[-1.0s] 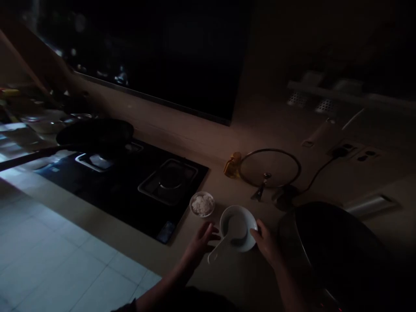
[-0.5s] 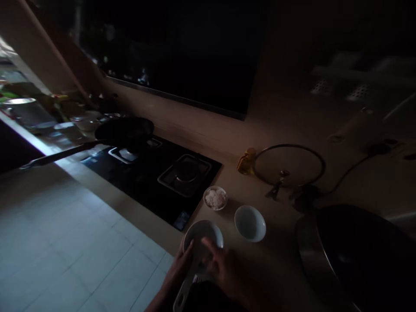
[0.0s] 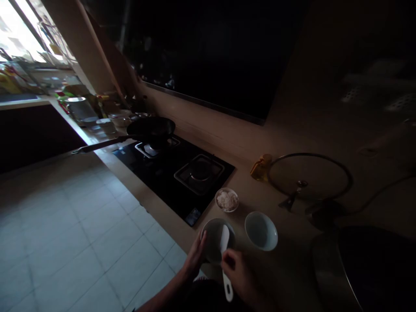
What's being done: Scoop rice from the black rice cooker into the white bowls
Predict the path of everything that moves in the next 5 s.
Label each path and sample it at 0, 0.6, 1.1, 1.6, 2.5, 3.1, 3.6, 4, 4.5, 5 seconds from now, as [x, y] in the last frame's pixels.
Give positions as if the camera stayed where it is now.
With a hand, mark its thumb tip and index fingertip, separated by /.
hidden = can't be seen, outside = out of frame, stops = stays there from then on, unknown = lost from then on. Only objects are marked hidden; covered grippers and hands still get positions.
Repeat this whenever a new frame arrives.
white rice paddle: [225, 257] [253, 236] [247, 213] [240, 210] [230, 206] [235, 206] [240, 252] [239, 249] [244, 199] [235, 201]
large white bowl: [217, 240] [226, 251] [230, 253] [230, 253] [230, 253] [230, 253] [229, 252] stops
left hand: [207, 230]/[210, 226] [221, 231]/[222, 238] [215, 195]/[218, 192] [217, 194]/[221, 194] [217, 194]/[220, 194] [215, 195]/[215, 196] [216, 249]/[219, 228] [216, 247]/[222, 233] [218, 200]/[216, 195] [224, 202]/[223, 196]
right hand: [220, 263]/[222, 268] [264, 251]/[260, 242] [255, 222]/[252, 217] unknown

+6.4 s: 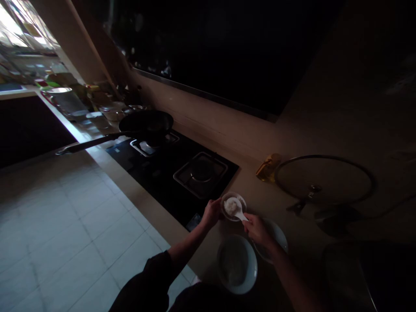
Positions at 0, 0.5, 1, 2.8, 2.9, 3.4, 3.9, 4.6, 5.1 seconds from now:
white rice paddle: [237, 211] [251, 248] [246, 249] outside outside outside outside outside outside
large white bowl: [237, 263] [237, 263] [237, 265] [245, 273] stops
black rice cooker lid: [390, 277] [390, 277] [390, 277] [390, 277] [390, 277] [390, 277] [402, 302] [406, 310] outside
left hand: [225, 205]/[225, 203] [220, 224]/[220, 219] [222, 251]/[223, 241] unknown
right hand: [242, 221]/[238, 223] [264, 268]/[257, 253] [276, 285]/[253, 260] outside outside outside outside outside outside

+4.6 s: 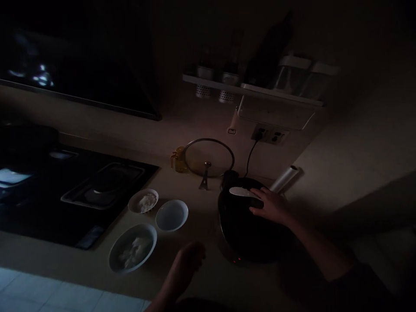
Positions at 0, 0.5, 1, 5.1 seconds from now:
white rice paddle: [246, 193] [253, 178] [309, 184] [250, 208]
medium white bowl: [172, 215] [172, 215] [172, 215] [208, 206]
black rice cooker lid: [254, 218] [258, 212] [301, 209] hidden
left hand: [205, 249]/[204, 256] [203, 243]/[200, 250] [200, 245]/[193, 256] [196, 193]/[195, 192]
right hand: [252, 207]/[250, 190] [258, 192]/[259, 177] [302, 195]/[301, 186] [261, 210]/[265, 220]

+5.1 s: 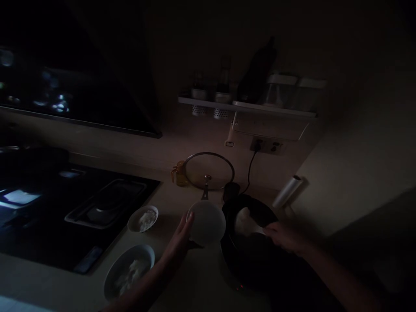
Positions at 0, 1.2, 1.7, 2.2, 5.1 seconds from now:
white rice paddle: [251, 225] hidden hidden [252, 224] [239, 218]
left hand: [193, 212]/[194, 208] [196, 212]/[202, 211] [196, 210]/[203, 212] [196, 211]/[201, 208] [207, 238]/[198, 215]

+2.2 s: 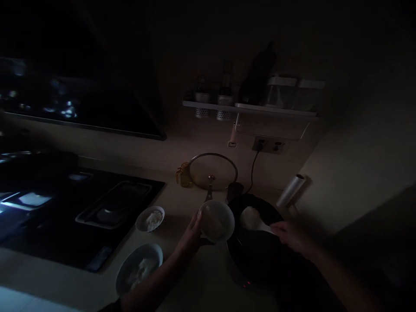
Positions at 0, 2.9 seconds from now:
white rice paddle: [257, 222] [244, 216]
left hand: [202, 210]/[206, 207] [213, 236]/[204, 214]
right hand: [271, 226]/[269, 235] [263, 224]/[256, 221]

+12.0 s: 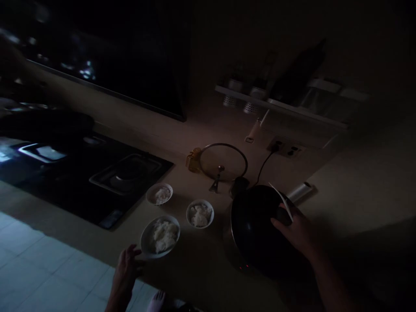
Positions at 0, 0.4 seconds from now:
white rice paddle: [281, 200] [270, 196]
right hand: [273, 215]/[277, 205] [265, 212]/[267, 201]

